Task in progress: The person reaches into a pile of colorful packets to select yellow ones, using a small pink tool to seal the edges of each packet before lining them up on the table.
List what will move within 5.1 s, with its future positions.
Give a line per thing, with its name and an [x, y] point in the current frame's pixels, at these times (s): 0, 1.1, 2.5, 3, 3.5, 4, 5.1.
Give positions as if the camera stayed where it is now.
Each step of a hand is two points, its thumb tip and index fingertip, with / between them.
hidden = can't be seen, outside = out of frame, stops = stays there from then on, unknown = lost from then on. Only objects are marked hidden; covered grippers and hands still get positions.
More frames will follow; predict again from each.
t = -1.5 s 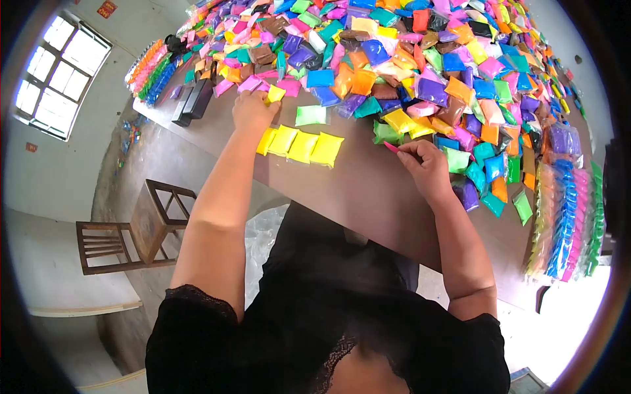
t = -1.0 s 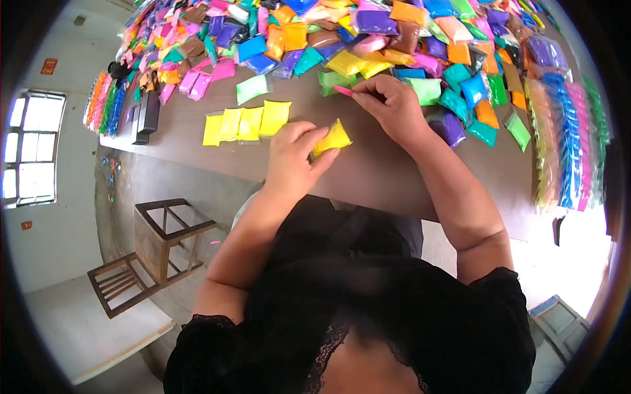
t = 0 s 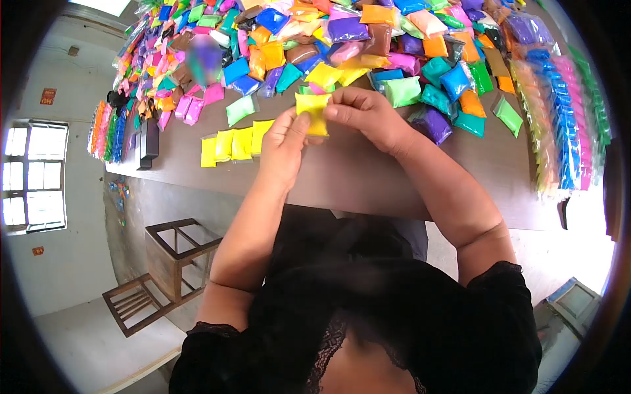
yellow packet: [313, 112] [315, 121] [308, 120] [306, 124] [306, 132] [313, 123] [315, 115]
small pink tool: [318, 90] [317, 100] [312, 101] [315, 103] [315, 97] [316, 90] [312, 96]
left hand: [303, 115]/[311, 108] [314, 130]/[309, 119] [312, 129]/[307, 115] [313, 126]/[309, 114] [310, 121]/[311, 112] [315, 125]/[311, 108] [318, 127]/[313, 113]
right hand: [328, 105]/[324, 109] [325, 123]/[326, 118] [323, 131]/[321, 119] [324, 124]/[327, 121] [320, 142]/[321, 136] [322, 123]/[320, 114] [323, 121]/[323, 116]

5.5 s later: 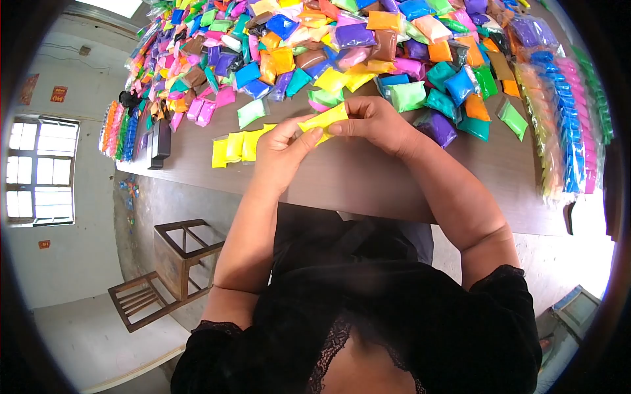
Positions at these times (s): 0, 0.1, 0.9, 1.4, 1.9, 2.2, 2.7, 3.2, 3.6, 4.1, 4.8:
yellow packet: [323, 120] [324, 121] [323, 125] [324, 120] [319, 112] [320, 120] [310, 126] [310, 121] [326, 137] [333, 126] [334, 128]
small pink tool: [319, 106] [320, 105] [322, 105] [319, 102] [321, 108] [323, 112] [326, 118] [331, 115] [321, 107] [353, 115] [333, 103]
left hand: [316, 131]/[315, 119] [316, 130]/[314, 116] [327, 138]/[322, 117] [324, 128]/[321, 114] [316, 125]/[320, 117] [328, 131]/[325, 117] [311, 126]/[311, 112] [314, 120]/[320, 110] [337, 139]/[336, 130] [340, 139]/[339, 131] [316, 126]/[336, 126]
right hand: [329, 129]/[331, 129] [328, 129]/[331, 128] [331, 127]/[332, 123] [331, 125]/[334, 123] [327, 134]/[332, 131] [331, 137]/[337, 133] [329, 139]/[332, 135] [326, 132]/[330, 128] [328, 127]/[328, 123] [338, 126]/[336, 117] [345, 116]/[341, 118]

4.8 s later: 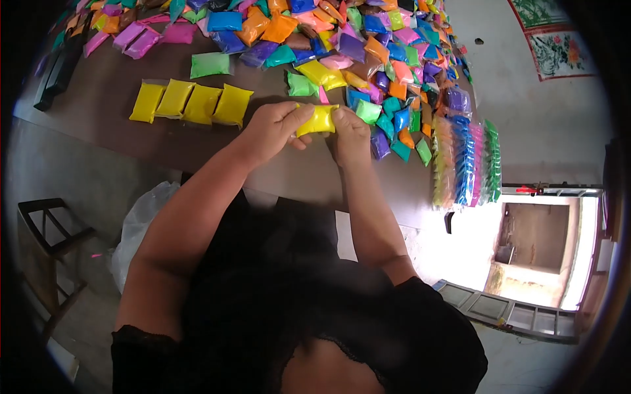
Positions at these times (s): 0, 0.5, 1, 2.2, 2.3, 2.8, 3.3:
left hand: [310, 110]/[314, 116] [317, 127]/[315, 108] [319, 139]/[315, 124] [313, 127]/[314, 112] [314, 132]/[314, 121] [321, 136]/[319, 124] [313, 117]/[312, 111]
right hand: [332, 111]/[322, 110] [324, 120]/[319, 118] [329, 118]/[323, 122] [318, 115]/[312, 99] [313, 119]/[309, 102] [317, 119]/[306, 109] [318, 113]/[315, 105]

